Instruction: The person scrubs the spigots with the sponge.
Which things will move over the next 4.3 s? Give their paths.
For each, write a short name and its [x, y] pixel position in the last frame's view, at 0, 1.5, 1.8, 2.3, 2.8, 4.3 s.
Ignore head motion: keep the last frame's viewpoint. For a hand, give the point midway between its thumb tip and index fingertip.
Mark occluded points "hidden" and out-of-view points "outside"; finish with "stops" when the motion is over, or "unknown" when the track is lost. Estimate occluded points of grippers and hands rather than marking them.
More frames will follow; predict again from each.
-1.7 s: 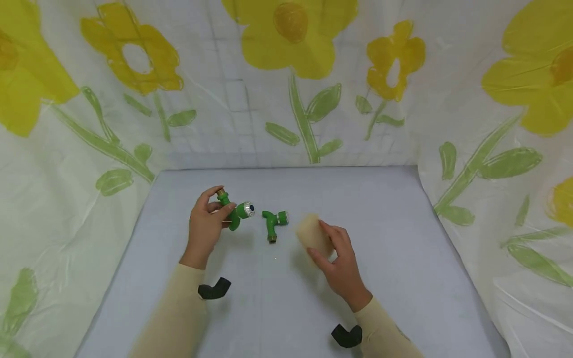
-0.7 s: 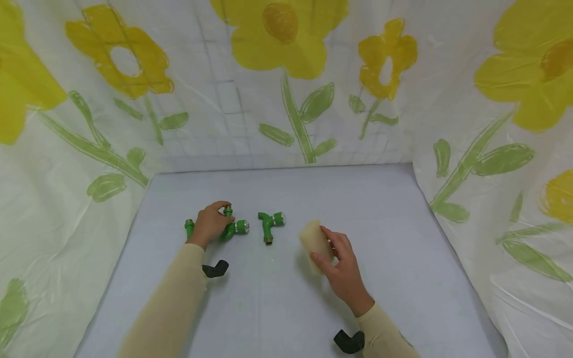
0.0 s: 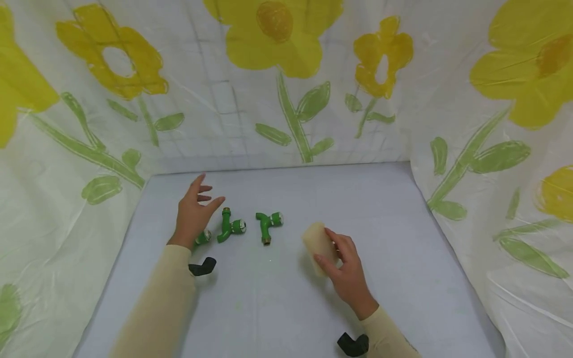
green spigot: [267, 224] [267, 224] [274, 217] [277, 212] [287, 214] [274, 224]
beige sponge: [318, 247] [324, 247] [326, 247] [325, 243] [309, 233] [289, 247]
left hand: [212, 186] [277, 205] [278, 215] [276, 203] [279, 208] [272, 221]
right hand: [317, 245] [323, 245] [324, 245] [323, 241] [307, 234] [289, 246]

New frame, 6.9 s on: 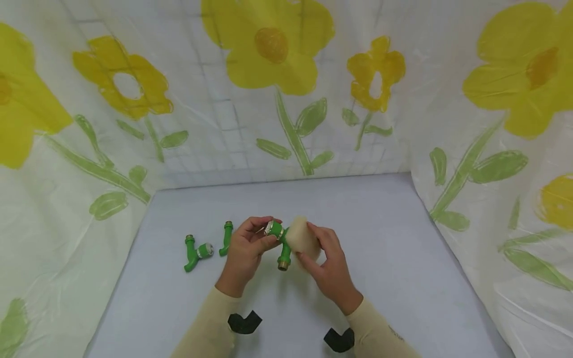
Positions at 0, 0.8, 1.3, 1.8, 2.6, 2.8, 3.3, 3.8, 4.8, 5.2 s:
green spigot: [283, 240] [272, 230] [280, 237] [280, 238] [278, 235] [273, 233] [280, 236] [281, 236] [285, 220] [286, 223]
beige sponge: [302, 239] [286, 253] [299, 237] [301, 236] [299, 241] [289, 249] [302, 236] [302, 235] [290, 244] [296, 242]
left hand: [271, 228] [266, 223] [264, 230] [266, 233] [264, 230] [266, 227] [269, 232] [271, 236] [279, 242] [280, 241]
right hand: [298, 240] [288, 251] [295, 238] [298, 235] [295, 238] [291, 243] [298, 235] [299, 235] [295, 244] [300, 242]

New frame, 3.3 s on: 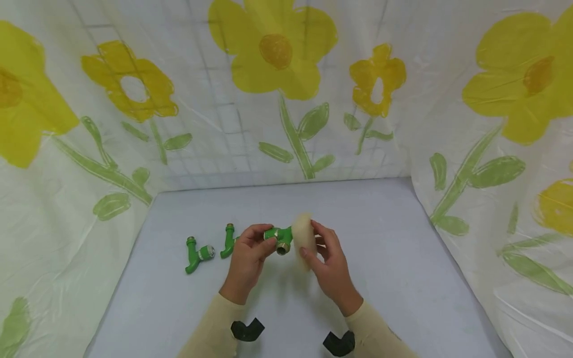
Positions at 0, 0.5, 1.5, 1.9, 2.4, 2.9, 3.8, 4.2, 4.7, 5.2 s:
green spigot: [282, 238] [283, 238] [287, 222] [288, 225] [291, 229] [292, 228] [292, 219] [287, 222] [284, 228] [288, 243]
beige sponge: [304, 238] [304, 237] [293, 246] [298, 243] [307, 241] [307, 239] [301, 239] [301, 240] [307, 233] [305, 232]
left hand: [271, 234] [274, 238] [281, 244] [282, 243] [282, 242] [283, 242] [282, 241] [283, 234] [278, 238] [282, 245]

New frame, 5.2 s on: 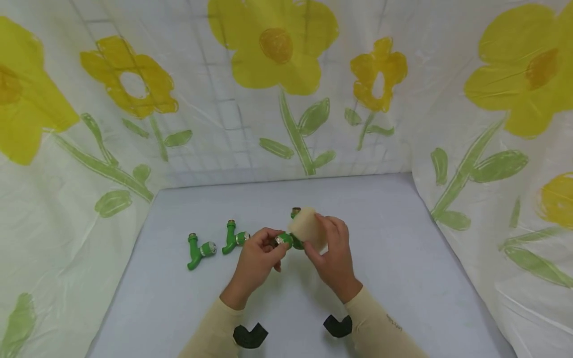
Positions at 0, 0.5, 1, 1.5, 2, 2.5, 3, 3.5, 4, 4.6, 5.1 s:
green spigot: [289, 239] [287, 241] [285, 243] [283, 247] [285, 247] [279, 231] [284, 232] [284, 232] [284, 245] [279, 256] [283, 245]
beige sponge: [306, 228] [307, 223] [301, 225] [297, 230] [300, 237] [293, 248] [300, 248] [302, 249] [308, 251] [304, 253] [300, 254]
left hand: [283, 241] [286, 245] [285, 248] [285, 248] [276, 242] [267, 240] [270, 237] [276, 233] [285, 248] [280, 239] [272, 233]
right hand: [307, 230] [310, 226] [305, 229] [303, 230] [299, 240] [298, 251] [303, 251] [306, 252] [310, 253] [304, 256] [301, 257]

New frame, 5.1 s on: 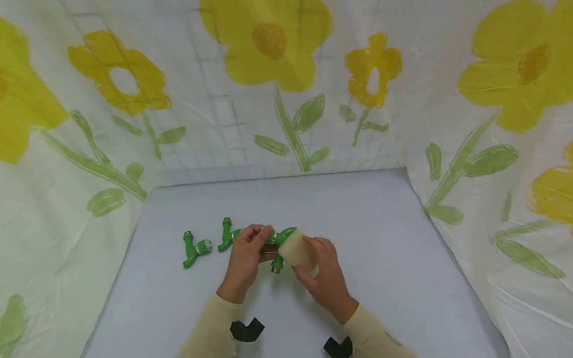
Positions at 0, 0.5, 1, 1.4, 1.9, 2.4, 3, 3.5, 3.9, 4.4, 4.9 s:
green spigot: [279, 242] [281, 233] [287, 232] [282, 245] [283, 239] [284, 242] [274, 241] [273, 243] [273, 242] [274, 246] [275, 247]
beige sponge: [296, 251] [297, 245] [307, 237] [301, 235] [302, 232] [302, 231] [298, 242] [296, 240] [293, 238] [299, 245] [298, 246]
left hand: [268, 230] [278, 239] [284, 242] [282, 248] [279, 247] [275, 243] [259, 228] [258, 227] [262, 228] [261, 231] [263, 233]
right hand: [297, 253] [296, 246] [305, 239] [302, 237] [300, 235] [300, 234] [296, 243] [296, 240] [297, 239] [299, 245] [300, 247]

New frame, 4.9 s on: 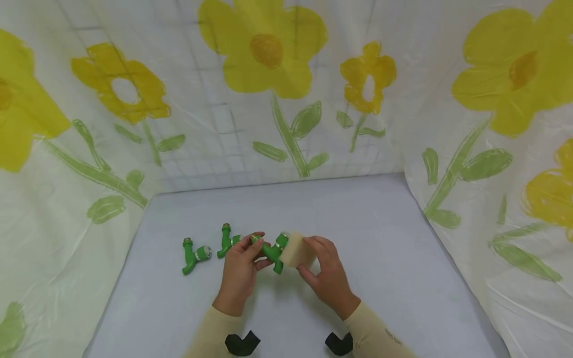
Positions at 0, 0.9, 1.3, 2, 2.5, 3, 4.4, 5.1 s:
green spigot: [274, 252] [273, 246] [271, 245] [270, 249] [270, 257] [273, 257] [270, 248] [263, 243]
beige sponge: [296, 251] [294, 247] [290, 255] [284, 269] [287, 268] [289, 262] [294, 251] [279, 266]
right hand: [298, 252] [296, 249] [292, 256] [284, 268] [286, 269] [287, 262] [290, 257] [282, 266]

